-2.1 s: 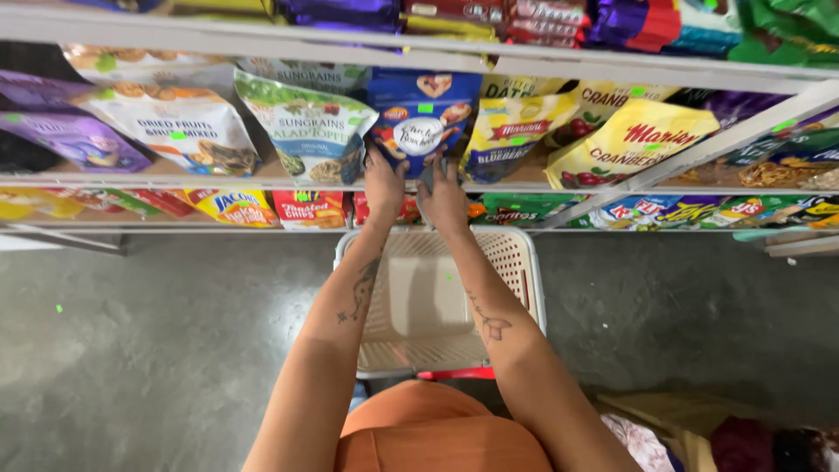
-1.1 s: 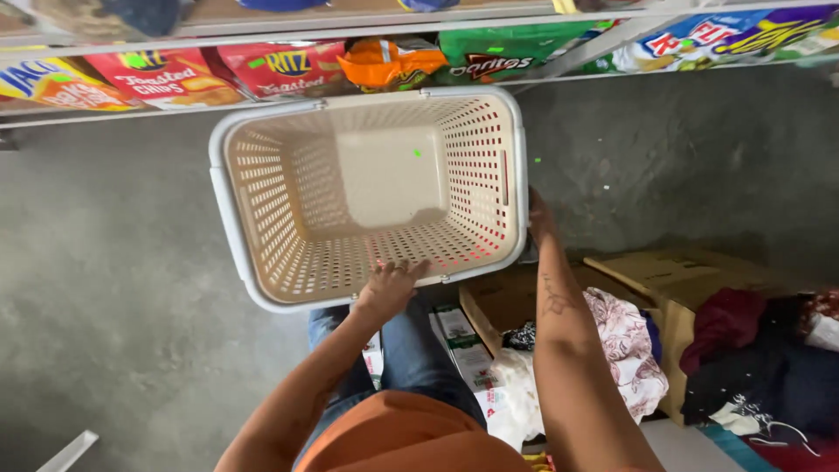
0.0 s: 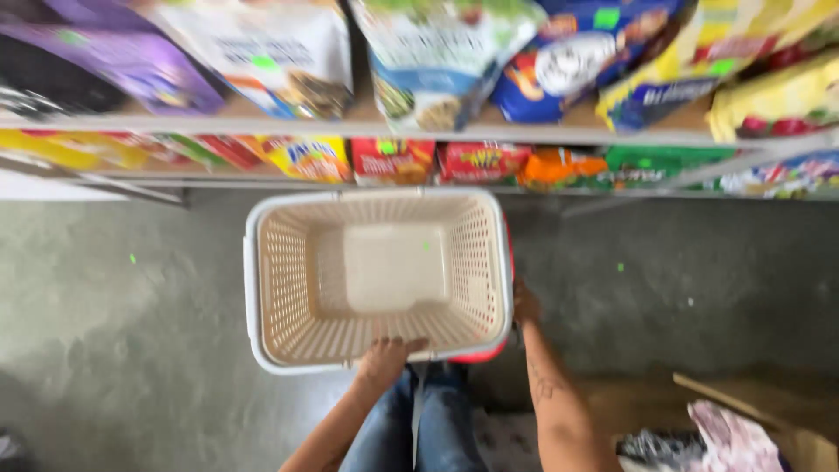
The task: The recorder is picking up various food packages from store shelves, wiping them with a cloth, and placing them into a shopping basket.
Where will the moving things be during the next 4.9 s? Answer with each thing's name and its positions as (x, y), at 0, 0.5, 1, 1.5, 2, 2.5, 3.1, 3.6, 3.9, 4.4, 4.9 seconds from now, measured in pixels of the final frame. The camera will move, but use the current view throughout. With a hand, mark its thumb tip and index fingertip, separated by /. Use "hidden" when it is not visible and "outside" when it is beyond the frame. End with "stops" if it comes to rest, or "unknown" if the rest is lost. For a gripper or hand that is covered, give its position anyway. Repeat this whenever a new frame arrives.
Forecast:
beige plastic shopping basket: (379, 278) (334, 265) stops
red basket with handle: (488, 349) (445, 345) stops
gray cleaning cloth: (555, 263) (460, 139) (405, 103) (399, 224) (396, 278) (462, 247) (454, 251) (442, 259) (435, 263) stops
Sungrains salad topper pouch: (433, 59) (433, 59) (375, 73) (382, 264) (380, 265) (374, 250) (407, 259) (391, 256) (381, 254) stops
Sungrains salad topper pouch: (365, 24) (365, 24) (365, 24) (365, 24) (365, 24) (365, 24) (365, 24) (365, 24) (365, 24) (388, 30) (393, 61)
left hand: (398, 357)/(424, 340) (380, 151)/(362, 110) (371, 105)/(339, 26) (364, 262)/(374, 242) (393, 285)/(395, 272) (429, 254)/(430, 249) (405, 262)/(416, 249) (249, 344)/(254, 310) (366, 49)/outside outside (389, 4)/outside
right hand: (512, 286)/(515, 274) (475, 77)/(457, 30) (402, 61)/(420, 59) (404, 255)/(399, 249) (399, 252)/(410, 245) (495, 262)/(501, 266) (471, 243)/(482, 237) unknown

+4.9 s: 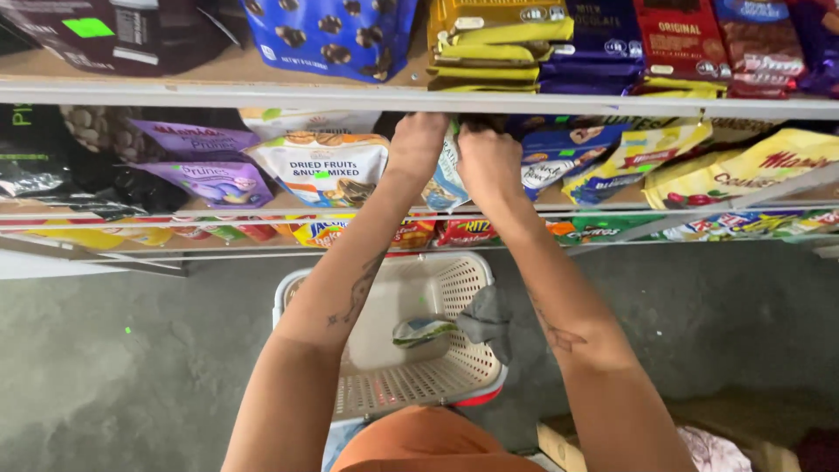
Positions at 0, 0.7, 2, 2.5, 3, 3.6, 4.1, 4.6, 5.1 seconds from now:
gray cleaning cloth: (485, 321) (485, 321) (485, 321) (485, 321) (485, 321) (485, 321) (485, 321) (491, 328) outside
Sungrains salad topper pouch: (446, 170) (437, 339) (429, 339) stops
Sungrains salad topper pouch: hidden hidden hidden (437, 129) (462, 257) (403, 368) (346, 370) (370, 356) (435, 289)
left hand: (437, 127)/(444, 119) (417, 312)/(425, 300) (414, 133)/(395, 123) (392, 131)/(409, 116) (437, 262)/(425, 232) (400, 358)/(401, 356) (325, 392)/(348, 380) (326, 376)/(350, 360) (393, 351)/(393, 311)
right hand: (468, 150)/(469, 146) (477, 325)/(464, 319) (438, 133)/(468, 104) (417, 143)/(462, 122) (477, 262)/(492, 242) (433, 371)/(423, 361) (409, 390)/(403, 357) (506, 326)/(502, 320) (403, 429)/(383, 397)

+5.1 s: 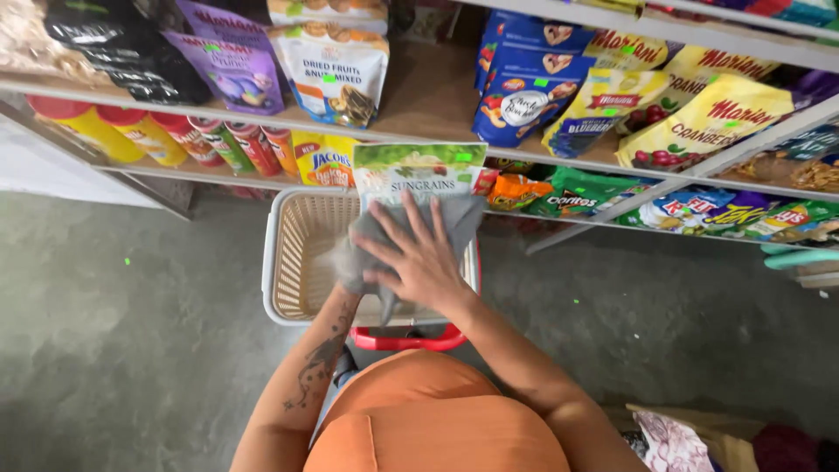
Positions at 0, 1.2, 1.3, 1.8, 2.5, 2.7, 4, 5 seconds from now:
gray cleaning cloth: (413, 243) (391, 247) (394, 226) (389, 214) (379, 240) (382, 213) (393, 218) (426, 235)
Sungrains salad topper pouch: (417, 197) (400, 198) (410, 205) (396, 217) (376, 186) (387, 193) (364, 203) (403, 200)
left hand: (374, 242)/(378, 214) (355, 216)/(378, 210) (369, 228)/(381, 209) (349, 209)/(379, 205) (331, 193)/(370, 186) (346, 203)/(379, 195) (353, 196)/(385, 192) (362, 202)/(350, 177)
right hand: (370, 272)/(357, 231) (393, 242)/(393, 200) (354, 251)/(359, 196) (391, 202)/(405, 167) (357, 255)/(356, 213) (373, 206)/(380, 163) (382, 212)/(402, 157) (429, 207)/(435, 190)

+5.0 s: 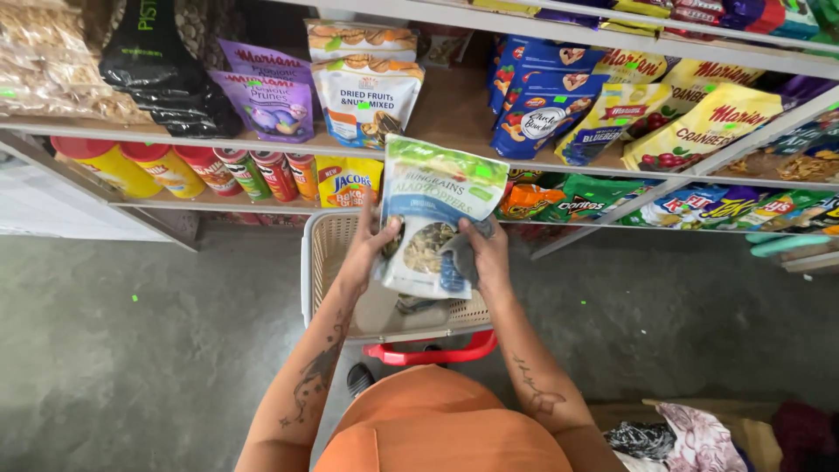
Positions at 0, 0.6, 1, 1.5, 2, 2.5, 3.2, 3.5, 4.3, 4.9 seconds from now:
gray cleaning cloth: (469, 249) (436, 216) (438, 195) (422, 194) (444, 210) (467, 233) (439, 277) (443, 250) (466, 171) (467, 161)
Sungrains salad topper pouch: (435, 216) (427, 222) (417, 216) (427, 172) (432, 169) (426, 185) (412, 264) (407, 252) (433, 222) (426, 191)
left hand: (398, 221)/(382, 197) (411, 247)/(405, 213) (392, 222)/(399, 211) (385, 192)/(401, 209) (393, 181)/(416, 183) (380, 182)/(396, 180) (398, 254)/(388, 243) (366, 231)/(419, 232) (406, 202)/(433, 188) (391, 180)/(425, 176)
right hand: (461, 222)/(464, 206) (403, 241)/(420, 198) (409, 210)/(419, 177) (395, 218)/(405, 179) (419, 231)/(429, 192) (456, 217)/(456, 197) (424, 285)/(438, 261) (428, 269)/(444, 233) (456, 196)/(456, 160) (472, 172)/(479, 140)

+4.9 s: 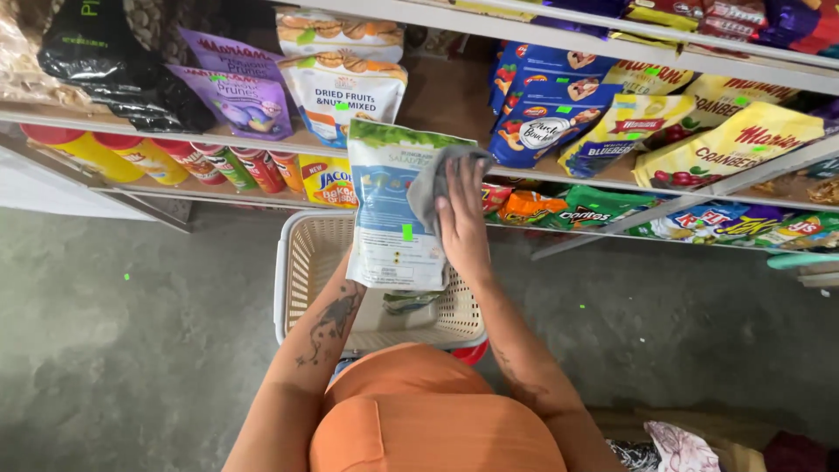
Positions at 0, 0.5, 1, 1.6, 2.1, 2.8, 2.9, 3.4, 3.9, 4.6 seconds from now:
gray cleaning cloth: (439, 184) hidden hidden (450, 299) (481, 278) (459, 320) (471, 317) (492, 319) (493, 321) (494, 304)
Sungrains salad topper pouch: (402, 206) (409, 209) (411, 217) (410, 238) (401, 242) (408, 258) (407, 259) (397, 264) (416, 254) (464, 236)
small green price sticker: (406, 232) (406, 232) (420, 250) (422, 265) (412, 263) (444, 292) (461, 291) hidden hidden hidden
left hand: (365, 194)/(402, 189) (378, 193)/(418, 194) (382, 201)/(419, 201) (385, 221)/(416, 222) (370, 220)/(410, 224) (389, 242)/(414, 244) (383, 246)/(406, 248) (370, 252)/(389, 257) (389, 235)/(414, 234) (453, 239)/(429, 205)
right hand: (443, 196)/(452, 161) (423, 253)/(433, 235) (421, 260)/(429, 243) (425, 264)/(431, 256) (411, 269)/(417, 261) (448, 290)/(453, 286) (468, 290)/(472, 284) (484, 296)/(496, 295) (492, 288)/(496, 287) (480, 272)/(467, 260)

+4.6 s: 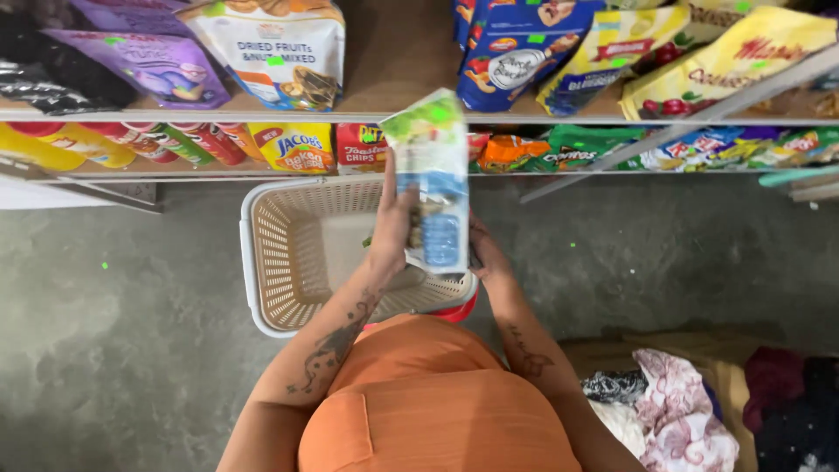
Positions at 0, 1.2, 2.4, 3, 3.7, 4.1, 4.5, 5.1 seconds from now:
gray cleaning cloth: (473, 256) (477, 240) (440, 215) (412, 160) (418, 127) hidden hidden hidden
Sungrains salad topper pouch: (431, 184) (373, 178) (378, 241) (389, 228) (390, 181) (426, 95) (440, 53) (447, 97)
small green price sticker: hidden hidden hidden (395, 147) (394, 96) outside hidden hidden
left hand: (418, 188)/(391, 152) (356, 170)/(342, 153) (351, 187)/(365, 199) (388, 164)/(386, 154) (384, 103)/(391, 104) (400, 9)/(403, 15) outside (416, 25)/(415, 28)
right hand: (456, 223)/(442, 211) (487, 204)/(485, 204) (464, 183)/(468, 181) (395, 147)/(402, 144) (405, 96)/(404, 82) (407, 14)/(413, 4) outside (491, 20)/(496, 2)

